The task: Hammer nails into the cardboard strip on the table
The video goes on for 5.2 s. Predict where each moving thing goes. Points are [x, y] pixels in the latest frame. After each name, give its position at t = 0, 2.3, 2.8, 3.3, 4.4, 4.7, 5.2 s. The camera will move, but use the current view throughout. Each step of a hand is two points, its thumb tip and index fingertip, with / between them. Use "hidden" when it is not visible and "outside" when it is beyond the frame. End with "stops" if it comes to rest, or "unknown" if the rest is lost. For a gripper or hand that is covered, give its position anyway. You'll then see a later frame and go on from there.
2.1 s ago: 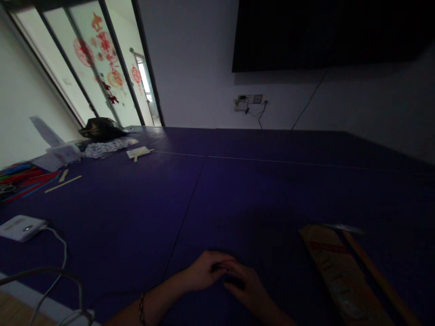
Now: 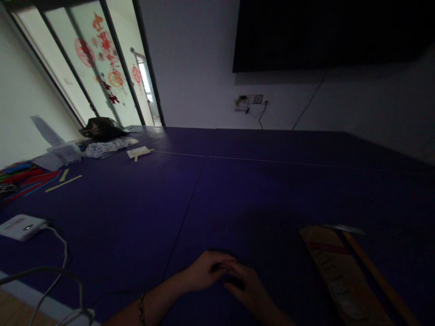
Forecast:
brown cardboard strip with red stripes: [341, 283] [345, 281] [325, 269] [258, 248] [243, 244] [245, 246] [241, 246]
left hand: [227, 273]/[239, 265] [228, 275]/[237, 266] [228, 276]/[237, 267] [217, 259]/[216, 231] [216, 258]/[221, 231] [218, 261]/[223, 231] [223, 264]/[228, 242]
right hand: [228, 287]/[218, 268] [352, 286]/[355, 278] [337, 279]/[331, 259] [270, 251]/[253, 232] [258, 232]/[252, 223] [278, 247]/[267, 242] [265, 272]/[259, 250]

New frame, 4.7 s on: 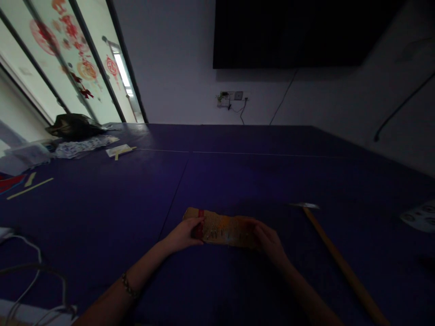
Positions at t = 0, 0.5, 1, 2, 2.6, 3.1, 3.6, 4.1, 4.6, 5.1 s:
left hand: [202, 246]/[207, 219] [207, 247]/[211, 228] [207, 236]/[209, 235] [197, 216]/[201, 224] [218, 247]/[218, 237] [202, 219]/[206, 234] [201, 219]/[208, 223] [217, 245]/[214, 239] [217, 241]/[219, 241] [215, 234]/[217, 240]
right hand: [252, 226]/[245, 224] [242, 248]/[238, 231] [245, 244]/[242, 235] [244, 240]/[242, 240] [242, 238]/[239, 240] [256, 224]/[252, 227] [239, 234]/[239, 236] [230, 243]/[228, 242] [229, 240]/[228, 241] [228, 238]/[227, 241]

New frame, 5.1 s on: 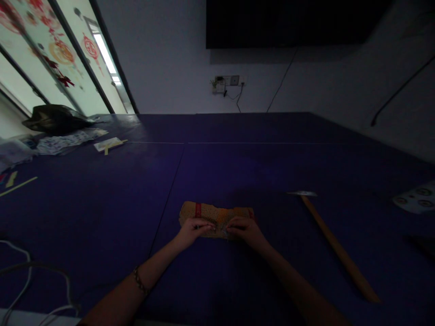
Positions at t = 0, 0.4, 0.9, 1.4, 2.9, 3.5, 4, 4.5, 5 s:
bunch of small metal nails: [216, 228] [215, 229] [218, 229] [214, 225] [188, 221] [190, 220] [194, 215] [194, 218] [191, 216]
left hand: [213, 227]/[216, 232] [213, 230]/[212, 231] [217, 234]/[220, 234] [214, 230]/[215, 230] [188, 206]/[192, 206] [184, 205]/[199, 206] [194, 211]/[198, 209] stops
right hand: [226, 229]/[225, 233] [225, 230]/[224, 233] [220, 232]/[218, 233] [227, 222]/[228, 229] [192, 214]/[193, 219] [192, 221]/[189, 223] [197, 214]/[196, 221] [201, 213]/[200, 217] [195, 217]/[196, 215]

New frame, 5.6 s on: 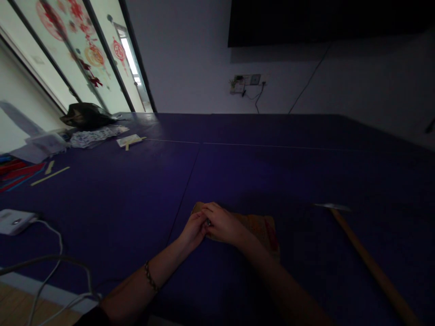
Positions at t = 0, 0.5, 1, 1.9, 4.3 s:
bunch of small metal nails: [208, 223] [207, 222] [209, 222] [211, 214] [161, 203]
right hand: [209, 227]/[199, 220] [208, 228]/[196, 215] [211, 214]/[208, 215] [214, 212]/[211, 216] unknown

